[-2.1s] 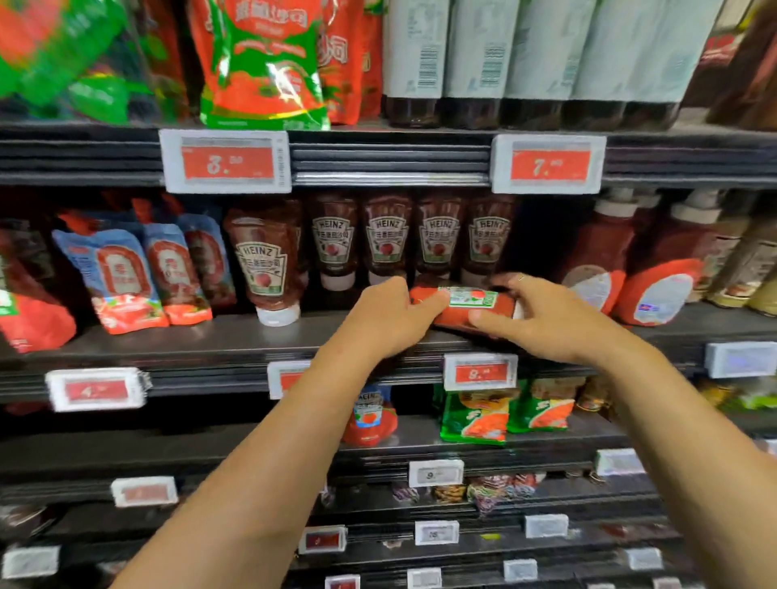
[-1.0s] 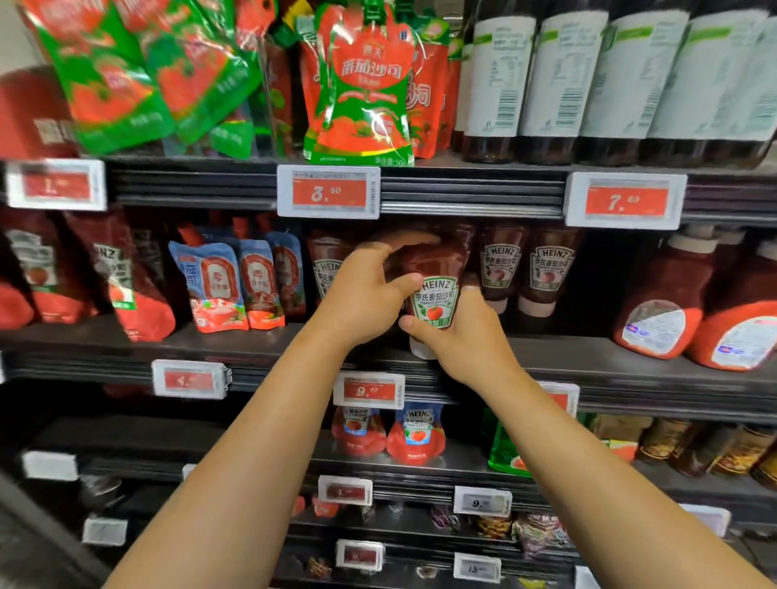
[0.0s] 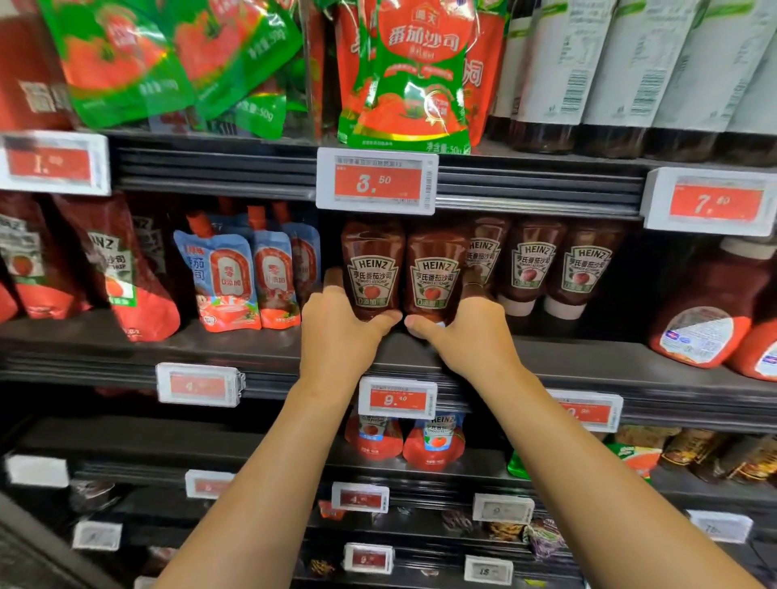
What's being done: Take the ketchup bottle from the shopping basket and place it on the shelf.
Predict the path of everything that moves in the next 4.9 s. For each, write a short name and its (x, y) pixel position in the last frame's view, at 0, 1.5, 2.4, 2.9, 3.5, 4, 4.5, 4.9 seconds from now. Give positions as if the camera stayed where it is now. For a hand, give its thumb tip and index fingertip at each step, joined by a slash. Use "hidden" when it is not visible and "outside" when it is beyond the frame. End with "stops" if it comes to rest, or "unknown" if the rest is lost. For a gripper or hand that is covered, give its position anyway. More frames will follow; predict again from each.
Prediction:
Heinz ketchup bottle: hidden hidden outside outside outside (382, 414) (370, 359) (445, 337)
Heinz ketchup bottle: hidden outside outside outside outside (522, 374) (455, 342) (510, 342)
left hand: (397, 307)/(347, 307) outside outside outside (486, 587)/(471, 571) (423, 407)/(402, 371) (394, 345)/(387, 325) (458, 307)/(451, 298)
right hand: (408, 314)/(456, 326) outside outside outside outside/(546, 582) (513, 374)/(501, 335) (457, 376)/(439, 318) (496, 356)/(481, 310)

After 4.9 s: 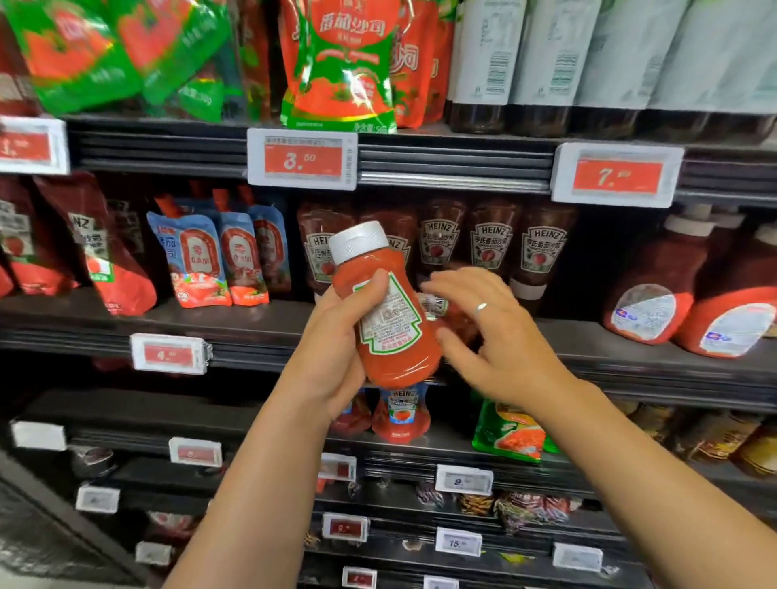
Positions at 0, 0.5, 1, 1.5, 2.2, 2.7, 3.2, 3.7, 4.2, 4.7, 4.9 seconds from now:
Heinz ketchup bottle: (385, 308) (582, 302) (616, 285) (585, 280) (606, 283) (568, 278) (460, 255) (501, 247) stops
Heinz ketchup bottle: (447, 313) (429, 317) (429, 317) (429, 317) (429, 317) (431, 319) (397, 323) (504, 296) (555, 273) (527, 277) (523, 271)
left hand: (389, 278)/(395, 273) (542, 291)/(507, 267) (588, 326)/(547, 310) (581, 327)/(522, 288) (569, 314)/(547, 293) (478, 348)/(467, 278) (430, 359)/(438, 281) (512, 328)/(486, 278) (541, 305)/(498, 263) (450, 259)/(437, 194) (434, 254)/(445, 193)
right hand: (438, 329)/(424, 285) (554, 332)/(551, 284) (568, 267)/(596, 236) (537, 273)/(574, 223) (568, 302)/(577, 264) (521, 302)/(556, 273) (433, 281)/(470, 264) (489, 303)/(494, 283) (558, 247)/(549, 228) (534, 266)/(536, 235) (533, 261)/(548, 247)

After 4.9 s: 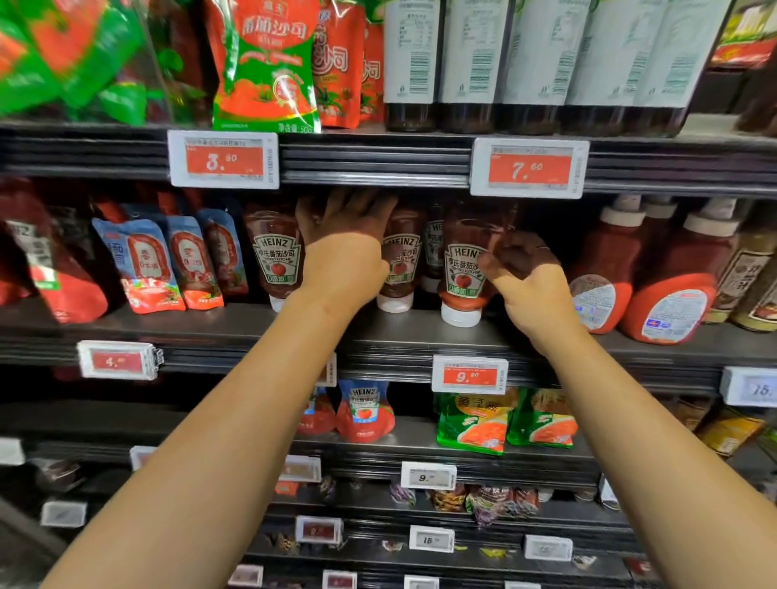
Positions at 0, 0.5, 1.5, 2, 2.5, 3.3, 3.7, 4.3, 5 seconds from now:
Heinz ketchup bottle: (467, 266) (453, 258) (436, 242) stops
Heinz ketchup bottle: hidden hidden outside outside outside outside (383, 548) (311, 340) (349, 287)
Heinz ketchup bottle: hidden hidden outside outside outside outside outside (455, 342) (428, 288)
left hand: (383, 252)/(391, 191) (386, 236)/(389, 188) (344, 534)/(350, 518) outside outside outside outside/(416, 526) (309, 356)/(327, 313) (363, 282)/(360, 257)
right hand: (479, 256)/(491, 242) (472, 251)/(473, 240) (504, 500)/(511, 479) outside outside outside outside/(472, 541) (432, 332)/(439, 307) (401, 278)/(419, 280)

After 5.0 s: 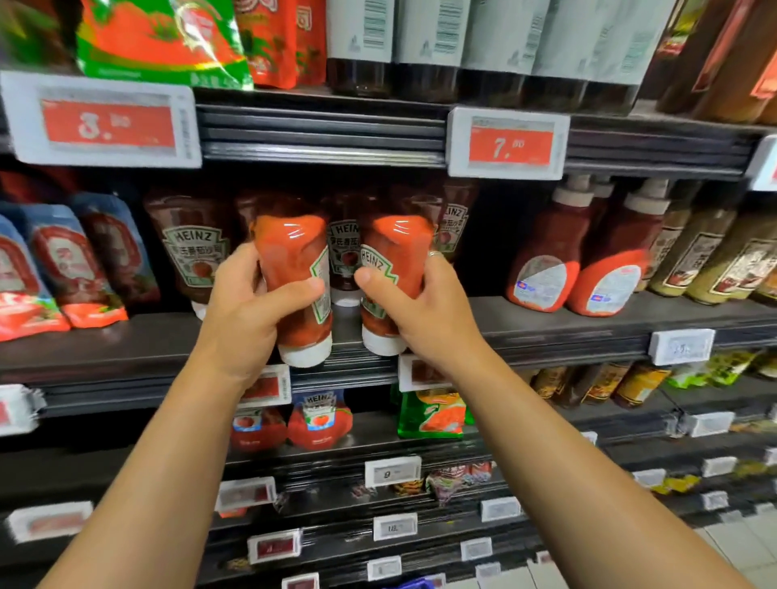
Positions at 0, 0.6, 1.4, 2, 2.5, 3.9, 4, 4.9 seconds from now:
Heinz ketchup bottle: (297, 287) (308, 278) (309, 279) (309, 279) (307, 277) (288, 276) (283, 275) (275, 264)
Heinz ketchup bottle: (392, 282) (406, 275) (451, 270) (476, 250) (476, 243) stops
left hand: (319, 282)/(311, 251) (302, 280)/(254, 246) (446, 309)/(422, 258) (339, 312)/(323, 305) (344, 313)/(307, 281) (306, 307)/(263, 273) (298, 306)/(257, 273) (245, 479)/(238, 462)
right hand: (361, 273)/(379, 273) (379, 307)/(408, 269) (438, 295)/(449, 257) (471, 263)/(488, 235) (357, 297)/(379, 254) (313, 280)/(310, 279) (306, 278)/(305, 281) (401, 438)/(398, 433)

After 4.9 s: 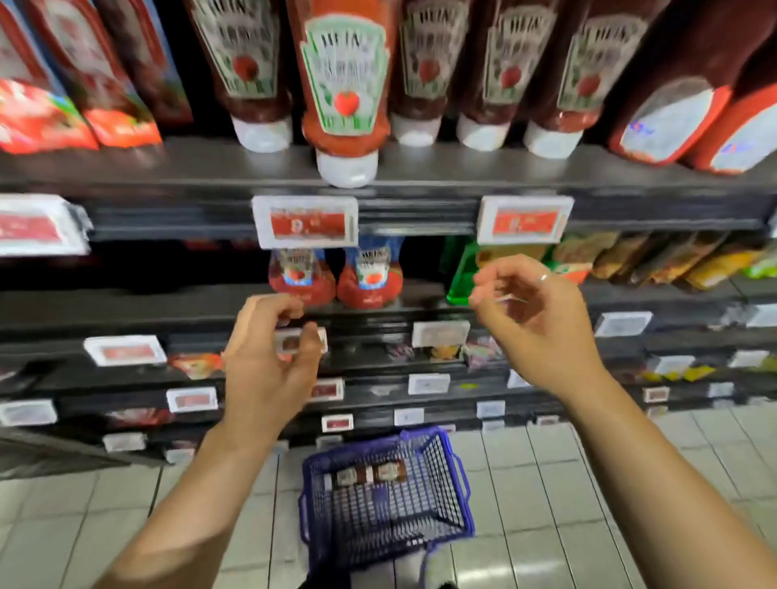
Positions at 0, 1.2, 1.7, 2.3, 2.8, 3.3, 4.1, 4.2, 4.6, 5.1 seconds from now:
Heinz ketchup bottle: (348, 477) (348, 477) (362, 498) (435, 473) (605, 374) (483, 133) (498, 101) (508, 99) (648, 78) (658, 41)
Heinz ketchup bottle: (386, 471) (387, 472) (400, 482) (504, 462) (672, 336) (628, 78) (463, 20) (461, 20) (501, 34) (501, 34)
left hand: (306, 323)/(298, 307) (350, 498)/(354, 472) (368, 514)/(352, 495) (446, 484)/(424, 449) (557, 336)/(478, 271) (491, 185)/(404, 107) (515, 139)/(438, 84) (530, 135)/(445, 81) (580, 164)/(546, 83) (398, 90)/(301, 26)
right hand: (473, 292)/(475, 285) (381, 472)/(388, 472) (397, 478)/(409, 471) (510, 458)/(507, 442) (663, 329)/(617, 260) (594, 59)/outside (434, 67)/(489, 37) (447, 70)/(489, 50) (552, 115)/(553, 50) outside

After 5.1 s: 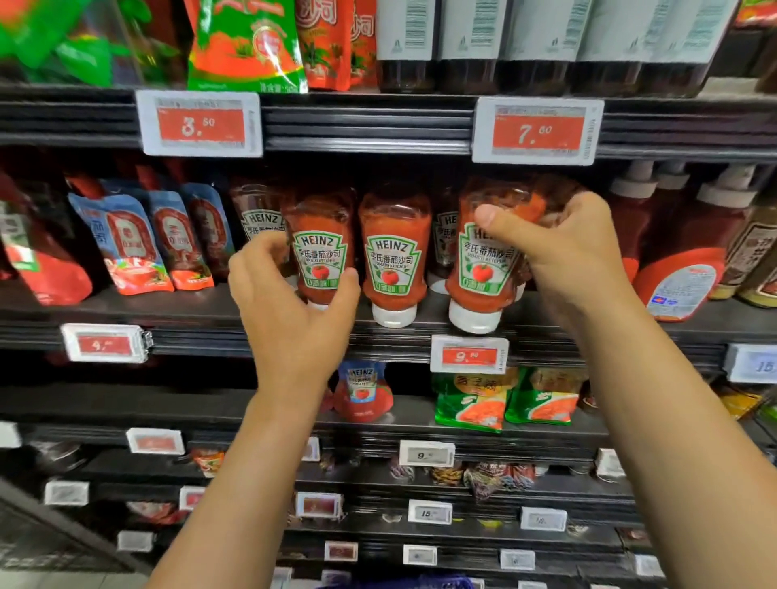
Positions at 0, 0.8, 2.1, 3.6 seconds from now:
Heinz ketchup bottle: (260, 223) (260, 223) (246, 251) (262, 249)
Heinz ketchup bottle: (552, 200) (552, 200) (544, 256) (533, 251)
Heinz ketchup bottle: (488, 257) (463, 255) stops
left hand: (349, 271)/(290, 239) (395, 284)/(284, 233) (258, 276)/(251, 252) (343, 290)/(244, 224)
right hand: (477, 214)/(494, 193) (446, 280)/(481, 248) (517, 282)/(548, 261) (448, 291)/(570, 227)

